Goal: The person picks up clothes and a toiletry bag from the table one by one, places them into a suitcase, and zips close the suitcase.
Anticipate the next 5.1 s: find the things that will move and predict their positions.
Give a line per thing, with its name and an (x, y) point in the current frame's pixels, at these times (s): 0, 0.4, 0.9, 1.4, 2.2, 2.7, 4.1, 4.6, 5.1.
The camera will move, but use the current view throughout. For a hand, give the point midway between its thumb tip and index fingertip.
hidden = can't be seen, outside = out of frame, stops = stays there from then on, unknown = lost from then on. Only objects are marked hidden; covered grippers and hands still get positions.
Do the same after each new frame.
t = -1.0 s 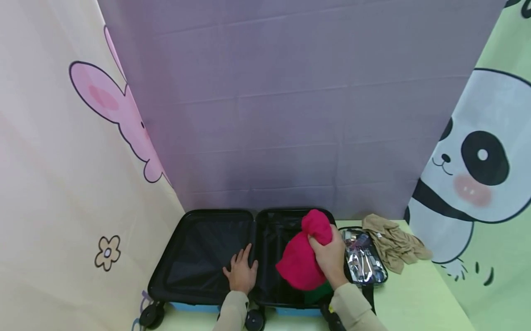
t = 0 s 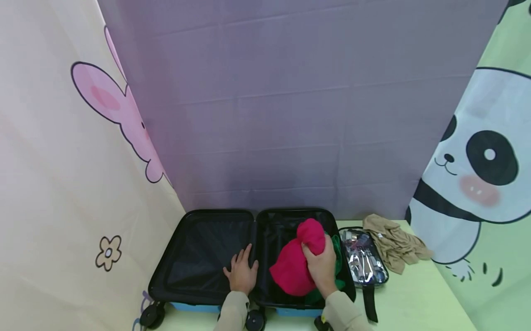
red garment: (296, 260) (292, 262) (287, 267) (283, 271) (279, 277) stops
right hand: (310, 238) (306, 241) (300, 246) (293, 253) (286, 269) (289, 276) (295, 278) (296, 270) (290, 272)

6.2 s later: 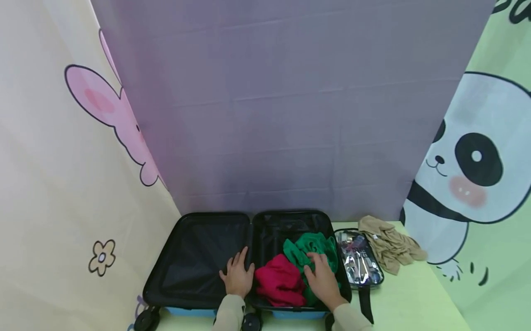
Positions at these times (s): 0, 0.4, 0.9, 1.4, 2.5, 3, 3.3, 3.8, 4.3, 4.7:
right hand: (307, 259) (329, 250) (363, 247) (372, 245) (380, 257) (389, 269) (399, 277) (413, 261) (387, 256) (390, 264)

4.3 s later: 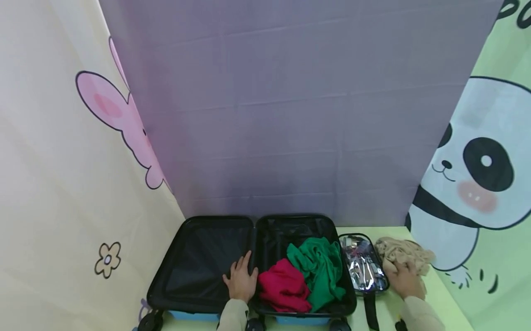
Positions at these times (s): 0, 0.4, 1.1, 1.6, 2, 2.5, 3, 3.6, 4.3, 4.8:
beige garment: (404, 257) (404, 258) (407, 264) (411, 274) (415, 282) (416, 284) (417, 288) (417, 292) (414, 295) (412, 297)
right hand: (393, 261) (397, 270) (407, 269) (409, 280) (406, 287) (408, 293) (406, 297) (413, 296) unknown

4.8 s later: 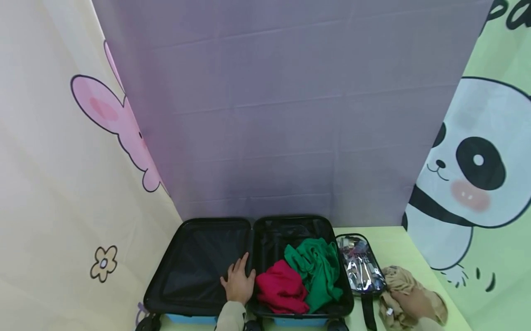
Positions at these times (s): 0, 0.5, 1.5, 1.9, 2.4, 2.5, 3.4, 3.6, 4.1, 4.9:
beige garment: (409, 296) (408, 291) (397, 267) (393, 261) (386, 256) (385, 255) (374, 248) (370, 246) (359, 242) (341, 238)
right hand: (400, 296) (402, 285) (396, 263) (391, 257) (385, 251) (384, 251) (374, 245) (370, 242) (359, 237) (341, 232)

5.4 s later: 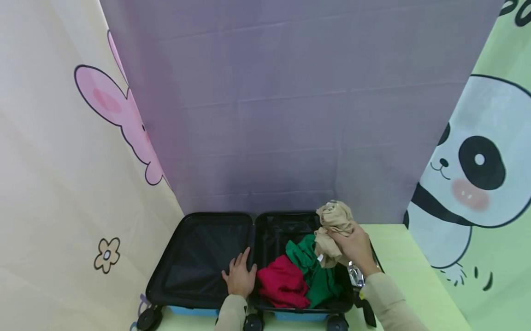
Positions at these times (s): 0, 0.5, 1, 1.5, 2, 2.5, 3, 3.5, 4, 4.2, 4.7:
beige garment: (333, 233) (326, 230) (314, 228) (301, 227) (288, 229) (281, 238) (281, 245) (284, 245) (282, 245) (276, 246) (278, 245)
right hand: (334, 226) (327, 224) (317, 219) (306, 219) (294, 220) (288, 231) (291, 241) (297, 247) (299, 247) (301, 247) (308, 242)

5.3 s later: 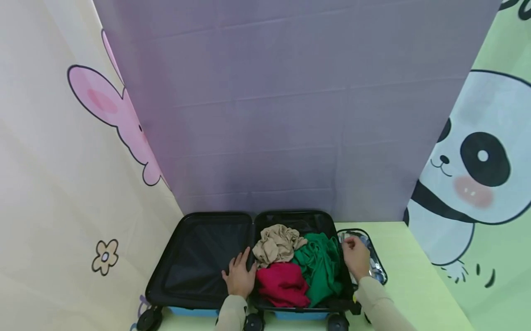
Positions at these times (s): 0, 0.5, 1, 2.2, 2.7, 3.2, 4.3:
right hand: (346, 242) (357, 257) (358, 259) (361, 268) (362, 266) (364, 262) (365, 252)

